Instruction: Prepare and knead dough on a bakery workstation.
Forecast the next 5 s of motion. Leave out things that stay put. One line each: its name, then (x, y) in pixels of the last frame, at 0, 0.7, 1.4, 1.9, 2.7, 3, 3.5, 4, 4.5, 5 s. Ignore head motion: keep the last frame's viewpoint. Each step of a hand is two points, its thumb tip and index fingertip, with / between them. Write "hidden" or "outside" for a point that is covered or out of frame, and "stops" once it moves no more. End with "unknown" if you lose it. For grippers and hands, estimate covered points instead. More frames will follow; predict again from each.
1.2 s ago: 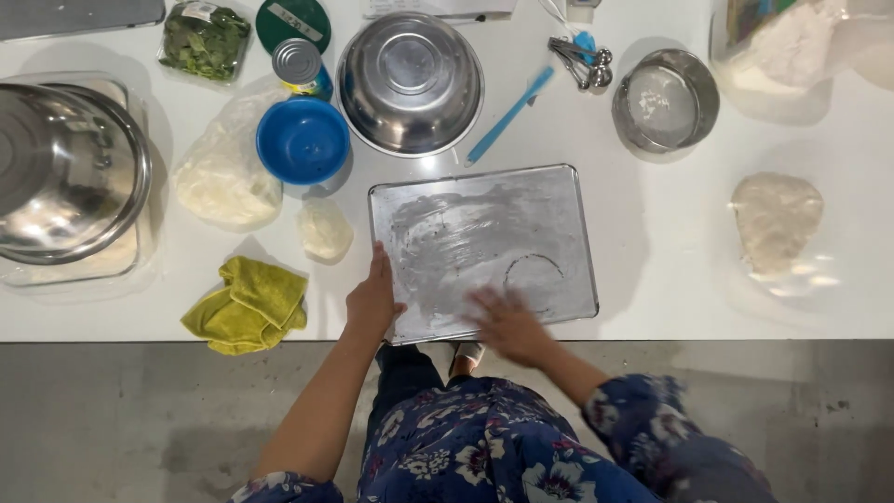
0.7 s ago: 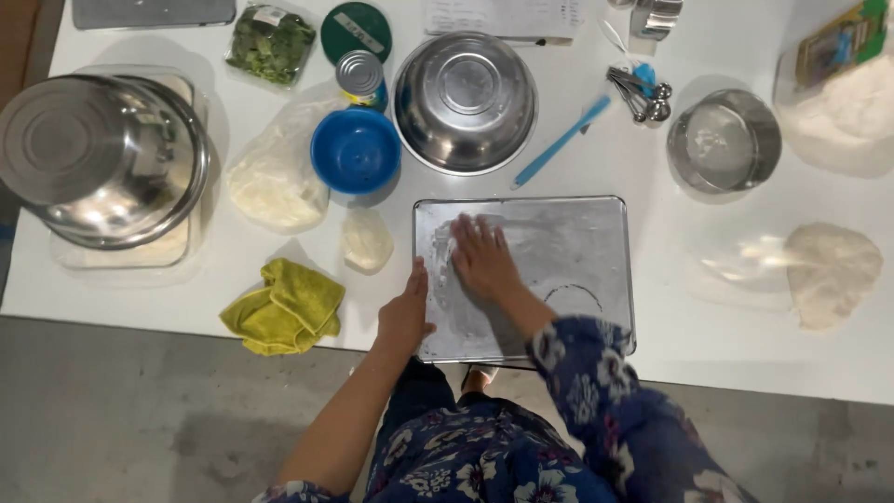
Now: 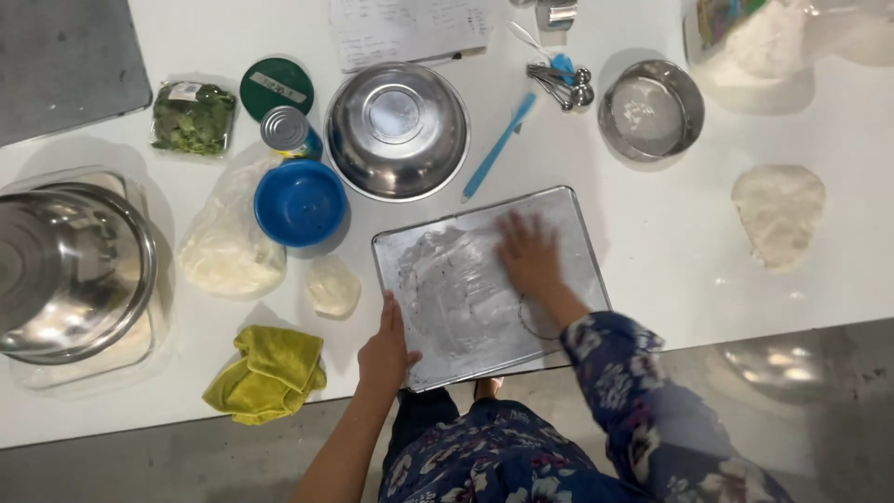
flattened piece of pale dough: (778, 212) (778, 212) (778, 212) (778, 212) (778, 212) (778, 212) (786, 206) (766, 231) (771, 209) (757, 216)
left hand: (417, 361)/(393, 304) (419, 356)/(393, 300) (411, 355)/(389, 297) (414, 357)/(394, 301) (507, 275)/(498, 249) (686, 241)/(682, 217) (776, 247)/(775, 230) (766, 191)/(752, 165) (754, 165)/(734, 174) (745, 199)/(732, 217)
right hand: (491, 256)/(493, 226) (498, 298)/(508, 264) (501, 352)/(487, 323) (468, 371)/(451, 347) (723, 252)/(759, 229) (727, 256)/(748, 228) (798, 257)/(786, 240) (785, 187)/(771, 185) (844, 150)/(817, 147) (783, 200)/(775, 208)

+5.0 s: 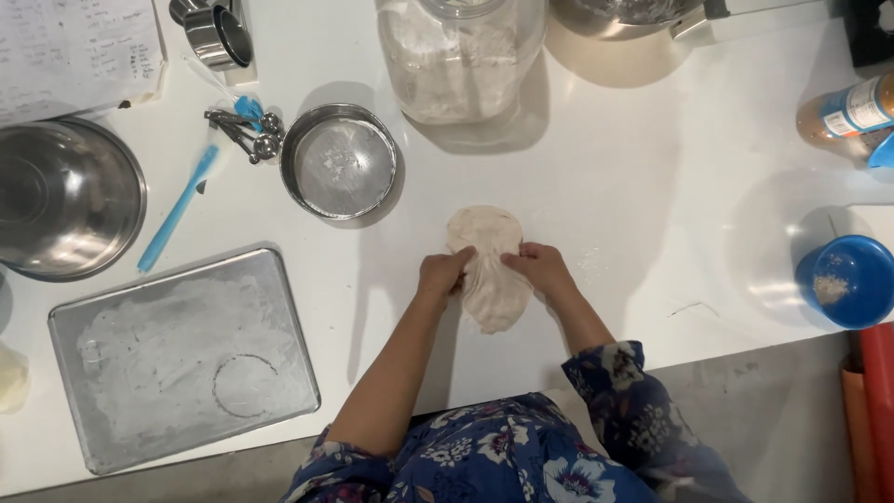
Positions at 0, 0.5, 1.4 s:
left hand: (472, 252)/(464, 270) (439, 247)/(437, 245) (470, 284)/(467, 283)
right hand: (505, 255)/(509, 259) (551, 246)/(553, 234) (554, 301)/(549, 292)

